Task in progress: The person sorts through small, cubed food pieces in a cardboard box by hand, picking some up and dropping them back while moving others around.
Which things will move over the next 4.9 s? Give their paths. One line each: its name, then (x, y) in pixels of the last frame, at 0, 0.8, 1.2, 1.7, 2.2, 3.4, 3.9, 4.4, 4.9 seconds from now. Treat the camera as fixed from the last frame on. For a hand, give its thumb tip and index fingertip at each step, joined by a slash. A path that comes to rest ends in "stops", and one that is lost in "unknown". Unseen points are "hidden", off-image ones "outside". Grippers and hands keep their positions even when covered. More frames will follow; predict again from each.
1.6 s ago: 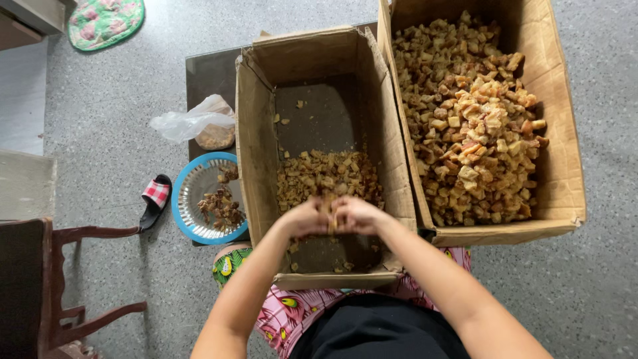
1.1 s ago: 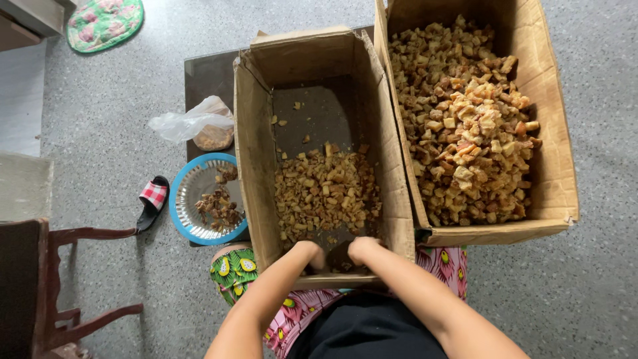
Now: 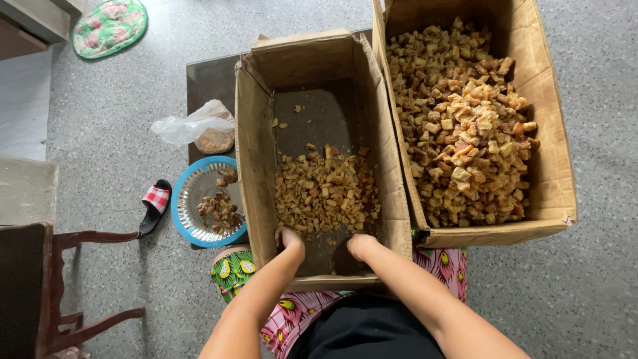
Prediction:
handful of golden food cubes: hidden (353, 191) (366, 198) (370, 197) (349, 196) (365, 198) (345, 190) (362, 193) (365, 197)
left hand: (290, 250)/(286, 251) (325, 201)/(339, 173) (300, 188)/(315, 162) (328, 186)/(332, 169) (328, 175)/(337, 168) (318, 196)/(316, 182) (314, 186)/(326, 176) (288, 181)/(288, 171) (309, 207)/(308, 194)
right hand: (358, 254)/(355, 252) (353, 180)/(344, 172) (370, 174)/(362, 179) (375, 179)/(368, 177) (364, 172)/(344, 172) (375, 182)/(365, 177) (365, 175)/(343, 170) (370, 171)/(360, 175) (379, 175)/(367, 172)

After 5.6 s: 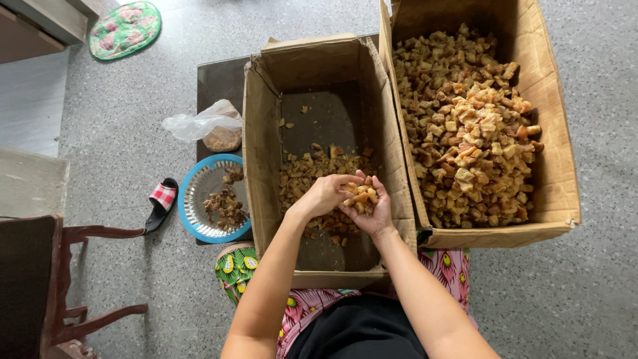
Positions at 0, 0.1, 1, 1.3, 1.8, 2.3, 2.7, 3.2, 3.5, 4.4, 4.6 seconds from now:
handful of golden food cubes: hidden hidden hidden hidden hidden (363, 176) (357, 190) (370, 199) (376, 193) (344, 190) (343, 190)
left hand: (349, 194)/(359, 179) (347, 193)/(361, 176) (351, 240)/(368, 238) (344, 238)/(359, 236) (344, 238)/(359, 232) (335, 223)/(343, 220) (348, 189)/(360, 175) (350, 182)/(363, 173) (339, 174)/(344, 158) (331, 188)/(333, 185) (321, 183)/(331, 179)
right hand: (375, 177)/(359, 173) (374, 177)/(359, 174) (436, 115)/(434, 110) (355, 196)/(349, 186) (355, 197)/(356, 190) (377, 164)/(364, 161) (366, 171)/(353, 174) (377, 188)/(375, 190) (387, 181)/(379, 180) (341, 187)/(339, 178) (349, 185)/(345, 174)

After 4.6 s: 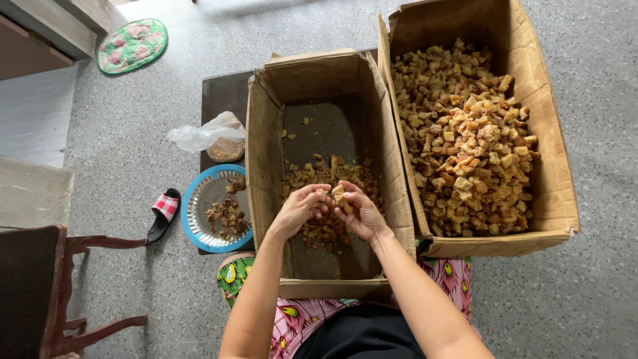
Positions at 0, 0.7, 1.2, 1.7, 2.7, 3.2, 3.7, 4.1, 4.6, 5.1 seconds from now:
handful of golden food cubes: (341, 198) (405, 160) hidden hidden hidden hidden hidden hidden hidden hidden
handful of golden food cubes: hidden hidden hidden (296, 191) (322, 169) (335, 158) (343, 188) (351, 201) (363, 210) (363, 209)
left hand: (320, 191)/(330, 187) (307, 175)/(311, 167) (312, 183)/(317, 176) (286, 187)/(289, 181) (322, 164)/(322, 158) (318, 149)/(324, 145) (331, 173)/(334, 168) (319, 183)/(326, 176) (299, 208)/(296, 194) (297, 186)/(302, 172)
right hand: (347, 193)/(343, 183) (414, 149)/(412, 148) (446, 133)/(448, 124) (341, 194)/(343, 177) (339, 166)/(333, 157) (348, 148)/(338, 146) (357, 171)/(340, 171) (363, 184)/(349, 180) (372, 195)/(365, 193) (371, 194)/(365, 192)

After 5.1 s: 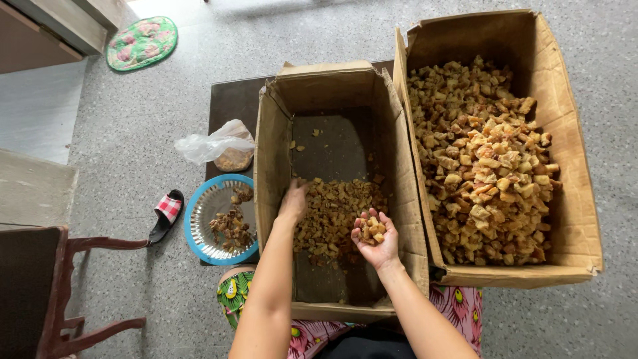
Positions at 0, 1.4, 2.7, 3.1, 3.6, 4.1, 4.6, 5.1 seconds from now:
handful of golden food cubes: hidden hidden hidden hidden (323, 224) (353, 224) (408, 201) hidden
left hand: (304, 199)/(310, 186) (348, 214)/(347, 197) (309, 205)/(314, 199) (335, 237)/(334, 222) (317, 219)/(320, 211) (344, 235)/(358, 212) (292, 224)/(291, 212) (310, 239)/(303, 220)
right hand: (381, 214)/(374, 212) (379, 208)/(370, 208) (364, 233)/(358, 224) (364, 243)/(356, 227) (359, 227)/(354, 216) (369, 205)/(346, 202) (410, 180)/(411, 191) (434, 164)/(439, 151)

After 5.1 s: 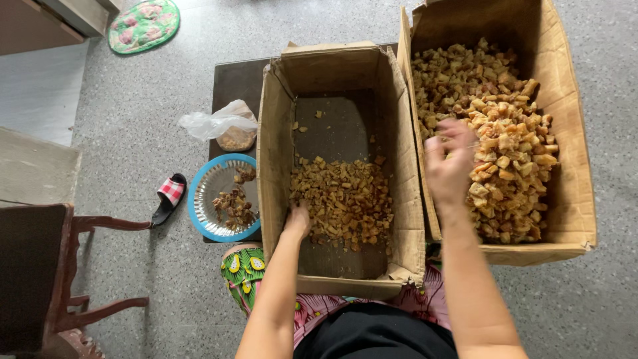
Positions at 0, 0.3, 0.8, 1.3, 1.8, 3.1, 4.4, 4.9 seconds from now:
handful of golden food cubes: hidden hidden hidden hidden (357, 202) (367, 174) (379, 206) (372, 206)
left hand: (310, 220)/(303, 202) (306, 207)/(310, 200) (309, 212)/(309, 206) (317, 208)/(314, 199) (338, 207)/(340, 197) (315, 190)/(318, 182) (315, 185)/(316, 180) (338, 185)/(341, 179)
right hand: (434, 140)/(439, 127) (349, 205)/(344, 200) (349, 220)/(340, 210) (349, 223)/(344, 218) (361, 192)/(352, 191) (376, 156)/(363, 160) (389, 193)/(377, 190) (383, 192)/(371, 191)

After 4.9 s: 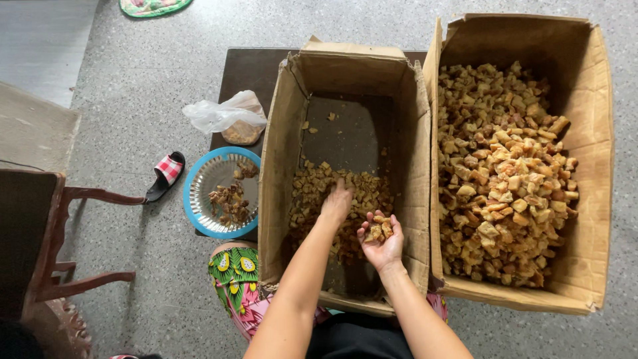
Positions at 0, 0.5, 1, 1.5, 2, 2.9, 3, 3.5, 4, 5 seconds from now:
handful of golden food cubes: (379, 229) (371, 222) (366, 223) (354, 222) (352, 226) hidden hidden hidden hidden hidden
handful of golden food cubes: hidden hidden hidden hidden hidden hidden hidden hidden (377, 213) (374, 230)
left hand: (346, 198)/(350, 192) (339, 194)/(341, 179) (311, 189)/(309, 183) (320, 210)/(322, 204) (328, 228)/(342, 211) (304, 213)/(301, 202) (300, 218)/(301, 204) (305, 207)/(302, 198) (305, 189)/(299, 186) (322, 186)/(327, 181)
right hand: (393, 216)/(380, 213) (384, 207)/(372, 203) (379, 211)/(365, 204) (370, 208)/(356, 200) (366, 209)/(347, 208) (468, 170)/(469, 165) (388, 180)/(382, 176) (355, 211)/(348, 203) (378, 207)/(377, 199) (380, 208)/(372, 215)

